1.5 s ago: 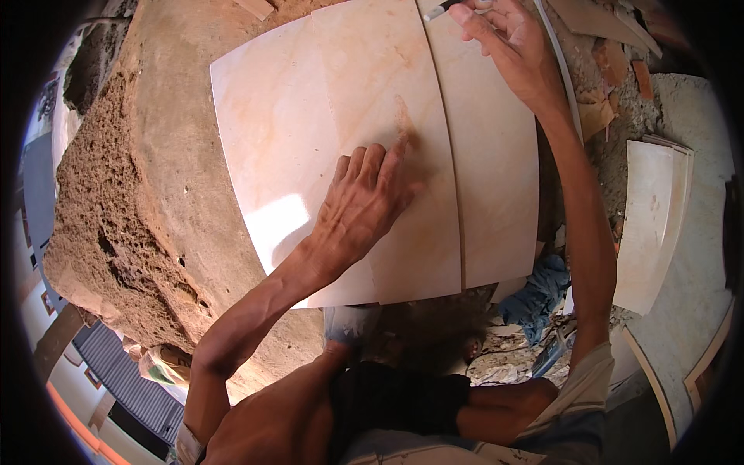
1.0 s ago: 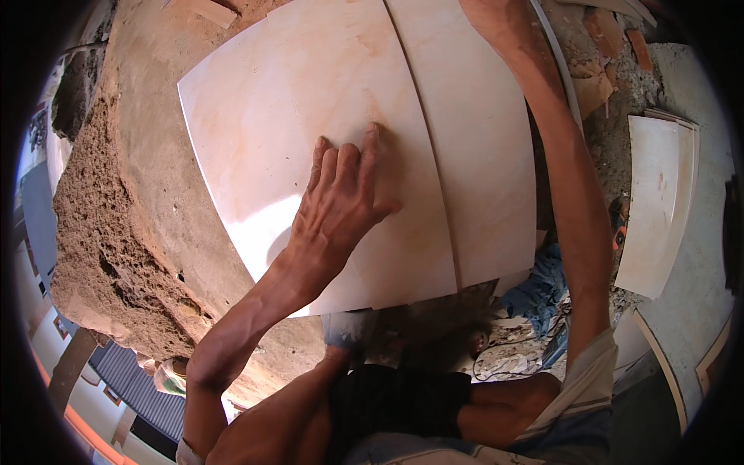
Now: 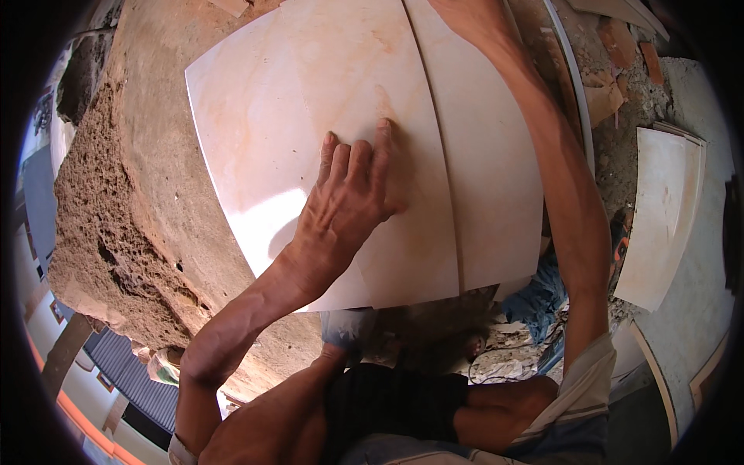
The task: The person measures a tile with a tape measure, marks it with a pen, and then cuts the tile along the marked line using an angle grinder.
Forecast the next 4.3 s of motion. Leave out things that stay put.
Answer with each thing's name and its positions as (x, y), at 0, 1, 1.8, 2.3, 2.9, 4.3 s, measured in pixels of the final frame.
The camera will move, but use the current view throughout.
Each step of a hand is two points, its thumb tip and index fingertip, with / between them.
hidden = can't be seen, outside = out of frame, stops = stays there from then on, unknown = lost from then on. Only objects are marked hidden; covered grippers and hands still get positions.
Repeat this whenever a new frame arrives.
black marker pen with white cap: hidden (488, 195) (505, 338) (493, 300) (453, 303) (458, 325)
narrow cream tile strip: (381, 139) (406, 208) (389, 195) (389, 195) (389, 195) (385, 222)
left hand: (395, 207)/(387, 124) (389, 192)/(399, 123) (405, 199)/(401, 141) (442, 279)/(468, 214) (435, 308)/(451, 264) (271, 63)/(282, 61)
right hand: outside (474, 192)/(468, 178) (502, 345)/(498, 332) (513, 321)/(505, 318) (473, 308)/(457, 296) (442, 338)/(438, 336)

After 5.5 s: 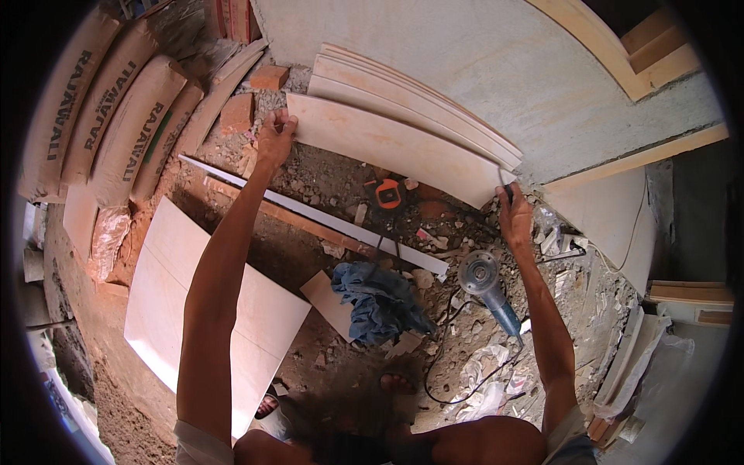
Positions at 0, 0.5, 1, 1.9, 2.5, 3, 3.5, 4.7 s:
black marker pen with white cap: (507, 186) (604, 23) hidden hidden hidden hidden hidden hidden
blue angle grinder: (493, 295) (493, 295) (493, 295) (546, 300) (410, 342) (240, 381) (269, 326) (234, 354)
left hand: (297, 115)/(289, 113) (308, 109)/(301, 103) (275, 232)/(273, 205) (210, 381)/(212, 351) (385, 320)/(369, 286) (208, 379)/(251, 335) (252, 338)/(292, 317) (215, 375)/(249, 345)
right hand: (501, 188)/(510, 185) (600, 24)/(601, 13) unknown

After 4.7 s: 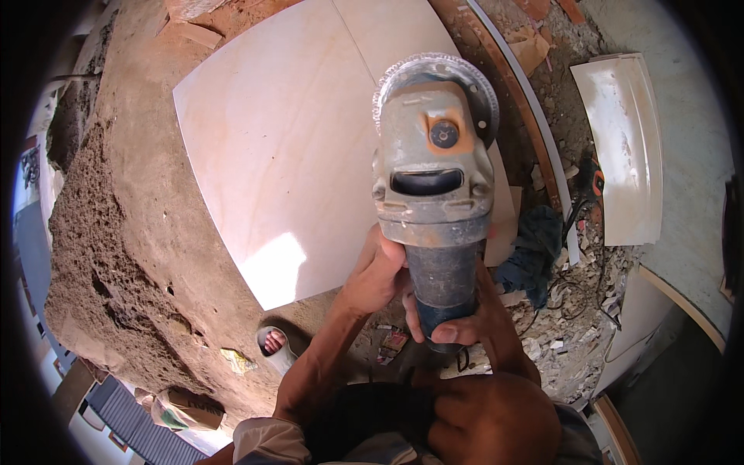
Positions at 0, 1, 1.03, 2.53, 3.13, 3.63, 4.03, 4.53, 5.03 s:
blue angle grinder: (437, 215) (319, 197) (319, 187) (309, 35) stops
left hand: (388, 230)/(437, 211) (251, 215)/(281, 208) (244, 213)/(258, 203) (237, 227)/(245, 243) stops
right hand: (423, 335)/(412, 273) (326, 308)/(333, 243) (324, 297)/(337, 230) (289, 60)/(308, 53) (289, 56)/(309, 52) (290, 57)/(309, 58) (286, 58)/(304, 61) (292, 58)/(312, 63) (286, 57)/(302, 63)

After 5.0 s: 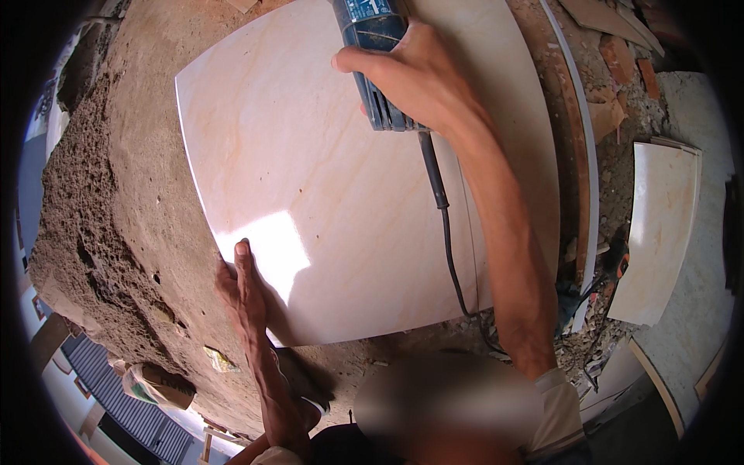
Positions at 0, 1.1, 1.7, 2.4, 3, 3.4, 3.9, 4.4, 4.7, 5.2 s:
blue angle grinder: (374, 23) (383, 38) (382, 32) (380, 25) (391, 54) (391, 52) (397, 69) (403, 87) (408, 97) (409, 104)
left hand: (242, 243)/(240, 252) (236, 241)/(247, 270) (234, 242)/(245, 273) (238, 241)/(246, 266) (234, 240)/(243, 274) stops
right hand: (343, 52)/(363, 64) (357, 69)/(380, 92) (357, 63)/(379, 88) (350, 57)/(379, 84) (358, 81)/(385, 110) (361, 85)/(387, 112) (374, 101)/(395, 117) (376, 126)/(398, 130) (368, 140)/(427, 100) (368, 161)/(403, 165)

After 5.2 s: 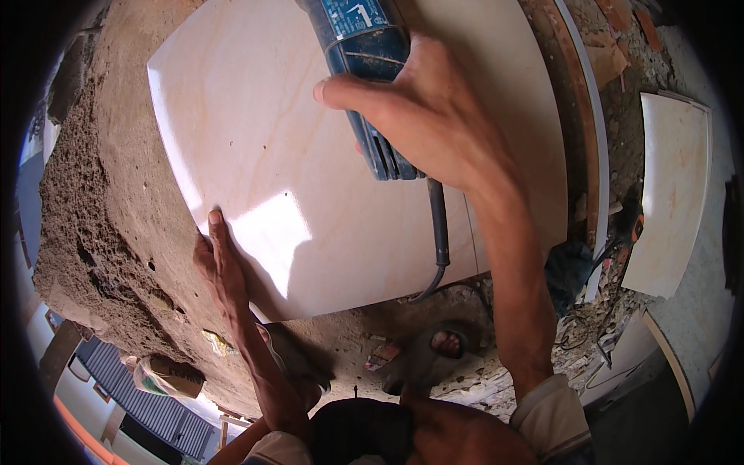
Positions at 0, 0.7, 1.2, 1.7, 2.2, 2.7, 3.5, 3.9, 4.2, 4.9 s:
blue angle grinder: (362, 33) (373, 58) (382, 78) (391, 99) (400, 126) (408, 148) (420, 186) (424, 201) (426, 212) (433, 237)
left hand: (212, 210)/(224, 247) (212, 212)/(212, 219) (214, 207)/(221, 220) (213, 208)/(212, 212) (214, 204)/(221, 223) (215, 202)/(223, 222) (208, 203)/(222, 212) (209, 202)/(213, 204) (208, 200)/(221, 209) (209, 198)/(222, 219)
right hand: (319, 97)/(366, 102) (348, 134)/(383, 135) (361, 164)/(395, 143) (365, 179)/(395, 163) (375, 205)/(403, 186) (384, 232)/(411, 196) (398, 264)/(424, 224) (403, 277)/(428, 235) (405, 286)/(433, 240) (413, 307)/(439, 262)

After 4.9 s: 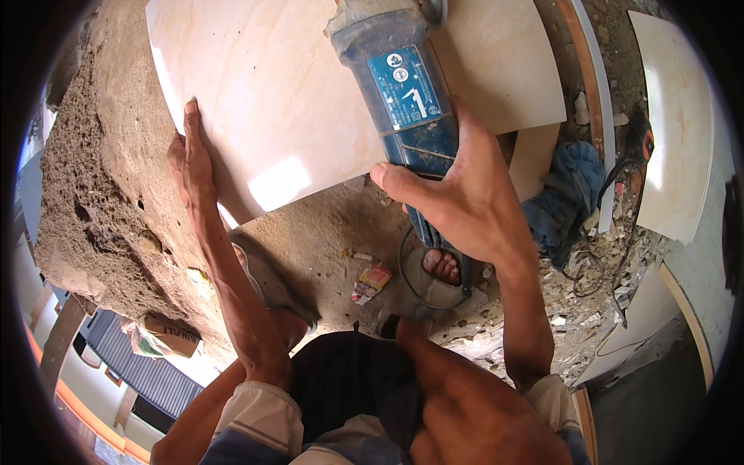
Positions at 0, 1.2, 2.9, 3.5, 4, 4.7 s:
blue angle grinder: (402, 90) (427, 151) (431, 179) (434, 179) (437, 188) (440, 200)
left hand: (190, 107)/(205, 135) (192, 102)/(203, 135) (193, 103)/(201, 132) (192, 100)/(198, 111) (195, 98)/(204, 120) (193, 96)/(201, 120)
right hand: (383, 170)/(416, 128) (401, 220)/(432, 170) (416, 258)/(445, 205) (418, 257)/(445, 206) (420, 267)/(450, 212) (428, 279)/(455, 221)

